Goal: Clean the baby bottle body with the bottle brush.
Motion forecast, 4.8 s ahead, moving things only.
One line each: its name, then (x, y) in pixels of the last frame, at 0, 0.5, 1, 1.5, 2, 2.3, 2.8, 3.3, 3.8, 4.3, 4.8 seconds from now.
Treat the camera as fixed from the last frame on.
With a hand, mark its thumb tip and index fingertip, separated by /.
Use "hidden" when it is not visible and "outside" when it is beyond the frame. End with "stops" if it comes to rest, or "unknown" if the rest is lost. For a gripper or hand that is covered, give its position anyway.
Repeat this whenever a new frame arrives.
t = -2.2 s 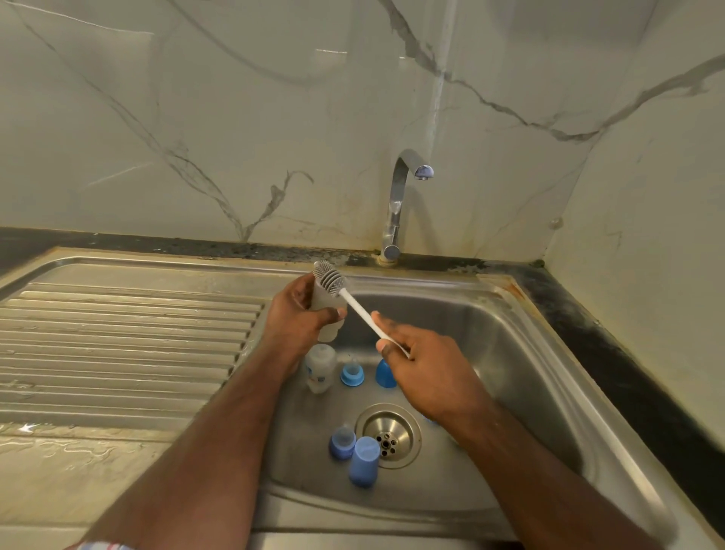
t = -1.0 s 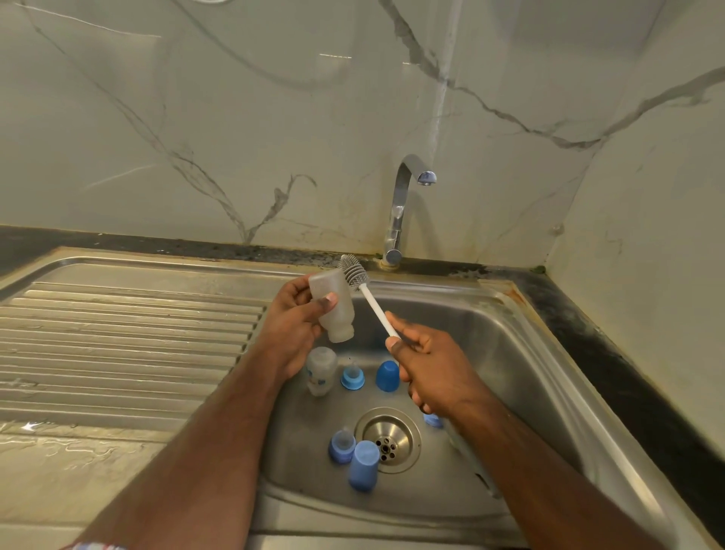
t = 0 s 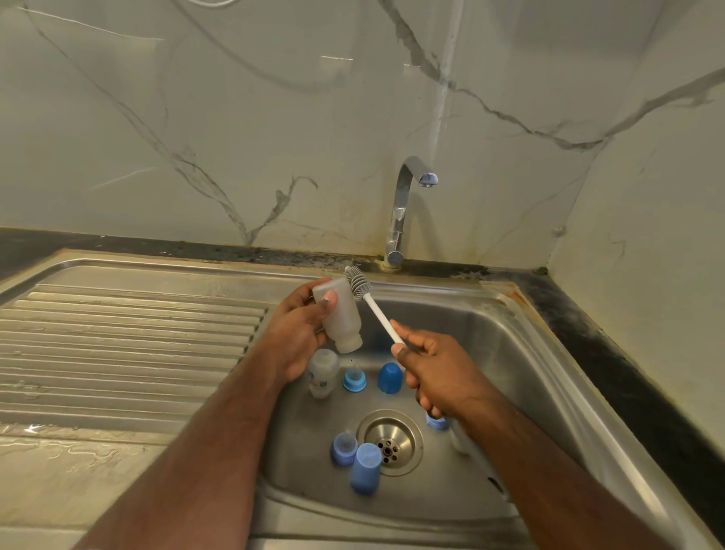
translucent baby bottle: (339, 314) (339, 313) (336, 308) (337, 312) (343, 314) (335, 307) (333, 303) (330, 302) (332, 309) (333, 307) (333, 302)
left hand: (334, 296)/(334, 284) (331, 296)/(337, 285) (319, 289)/(320, 278) (332, 293)/(333, 285) (335, 294)/(342, 284) (323, 287)/(331, 285) (319, 282)/(326, 281) (309, 283)/(322, 282) (324, 285)/(326, 290) (317, 285)/(322, 277) (318, 282)/(322, 273)

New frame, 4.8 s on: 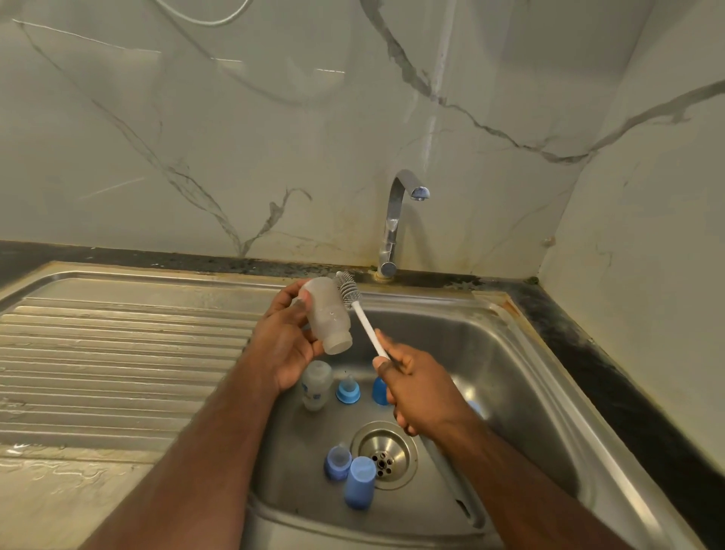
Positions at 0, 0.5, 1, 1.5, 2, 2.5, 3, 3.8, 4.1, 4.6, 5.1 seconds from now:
translucent baby bottle: (326, 314) (322, 311) (326, 318) (324, 317) (323, 313) (321, 313) (325, 312) (299, 308) (318, 317) (311, 325) (320, 321)
left hand: (311, 294)/(315, 285) (307, 293)/(311, 283) (303, 304)/(313, 290) (317, 296)/(319, 294) (312, 292)/(315, 294) (309, 293)/(311, 297) (316, 292)/(324, 297) (287, 286)/(297, 299) (309, 292)/(327, 307) (307, 296)/(325, 312) (316, 297)/(318, 310)
right hand: (379, 355)/(374, 325) (380, 359)/(374, 327) (378, 359)/(376, 324) (373, 350)/(374, 316) (373, 355)/(371, 323) (373, 357)/(370, 323) (376, 351)/(374, 318) (365, 363)/(360, 327) (379, 350)/(377, 314) (376, 360)/(366, 328) (391, 350)/(386, 318)

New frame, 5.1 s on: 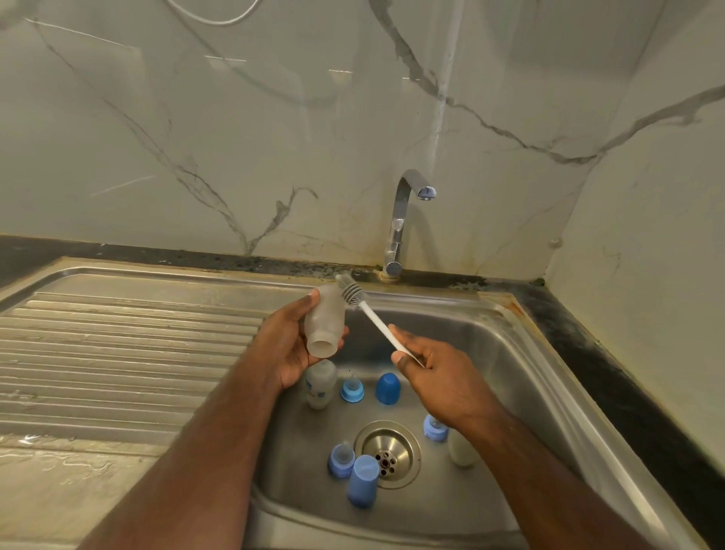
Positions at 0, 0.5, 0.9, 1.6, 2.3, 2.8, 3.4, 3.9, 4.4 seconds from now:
translucent baby bottle: (325, 319) (326, 321) (340, 326) (336, 306) (338, 300) (334, 296) (332, 290) (331, 292) (341, 303)
white and gray bottle brush: (397, 344) (401, 347) (400, 345) (395, 345) (393, 339) (396, 337) (409, 329) (396, 338) (390, 344)
left hand: (322, 295)/(323, 308) (320, 297)/(319, 306) (335, 312)/(328, 297) (331, 312)/(321, 294) (321, 304)/(324, 300) (314, 299)/(317, 304) (307, 294)/(316, 302) (308, 294)/(316, 302) (334, 322)/(325, 294)
right hand: (395, 349)/(391, 317) (396, 349)/(393, 320) (396, 349)/(396, 320) (395, 346)/(392, 317) (391, 344)/(390, 312) (397, 341)/(394, 311) (406, 336)/(402, 307) (399, 340)/(394, 311) (393, 345)/(388, 315)

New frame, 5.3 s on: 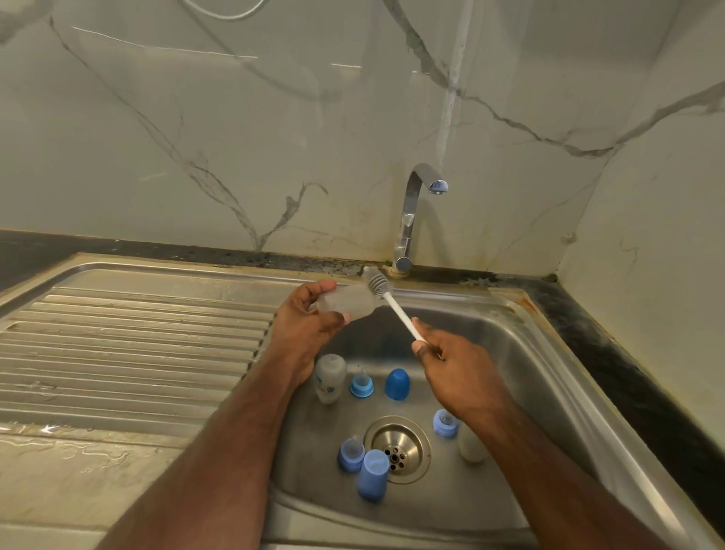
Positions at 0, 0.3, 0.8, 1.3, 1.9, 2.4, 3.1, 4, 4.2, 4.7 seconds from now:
white and gray bottle brush: (417, 336) (418, 336) (414, 339) (416, 343) (406, 341) (417, 342) (393, 345) (403, 338) (413, 343) (411, 336)
left hand: (348, 317)/(334, 287) (349, 319)/(335, 288) (348, 321)/(334, 291) (347, 315)/(338, 291) (348, 324)/(336, 290) (352, 330)/(339, 290) (344, 317)/(332, 289) (340, 330)/(338, 293) (343, 334)/(340, 295) (346, 320)/(331, 289)
right hand: (416, 337)/(413, 311) (416, 337)/(413, 311) (413, 338)/(409, 314) (414, 342)/(411, 318) (405, 342)/(402, 316) (415, 341)/(413, 317) (396, 345)/(391, 319) (404, 340)/(400, 314) (411, 342)/(408, 319) (412, 339)/(408, 316)

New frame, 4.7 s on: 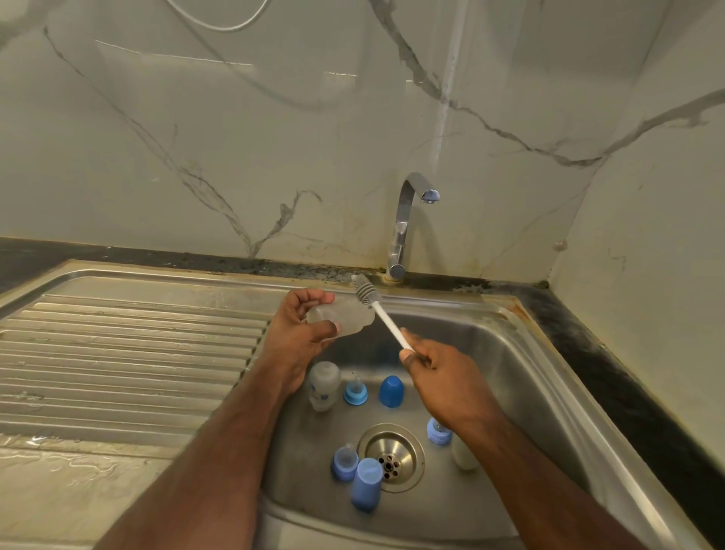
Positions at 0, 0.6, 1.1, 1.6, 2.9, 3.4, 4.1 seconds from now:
translucent baby bottle: (342, 314) (342, 309) (342, 310) (339, 310) (338, 314) (334, 317) (328, 310)
white and gray bottle brush: (404, 344) (407, 347) (403, 341) (404, 344) (400, 347) (401, 360) (400, 359)
left hand: (340, 328)/(324, 297) (348, 322)/(330, 298) (337, 305)/(330, 304) (330, 302)/(330, 311) (335, 304)/(329, 305) (325, 301)/(318, 307) (324, 303)/(316, 304)

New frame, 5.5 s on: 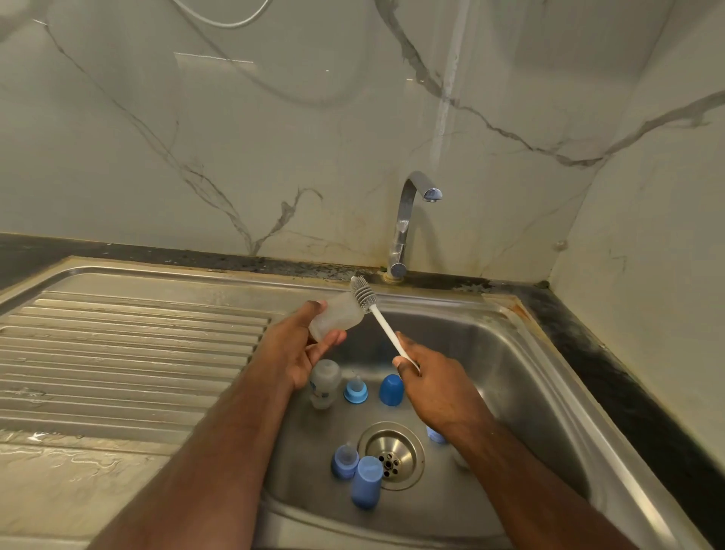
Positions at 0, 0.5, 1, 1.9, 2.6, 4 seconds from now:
translucent baby bottle: (339, 314) (331, 308) (313, 309) (329, 308) (328, 302) (329, 301)
white and gray bottle brush: (402, 353) (401, 351) (404, 359) (386, 371) (385, 379) (384, 379)
left hand: (326, 304)/(323, 316) (314, 301)/(326, 324) (308, 298)/(299, 296) (331, 308)/(319, 281) (329, 304)/(316, 279) (325, 302)/(317, 278)
right hand: (398, 350)/(398, 323) (395, 351)/(397, 321) (401, 362)/(390, 341) (381, 367)/(370, 331) (379, 368)/(366, 340) (376, 368)/(360, 342)

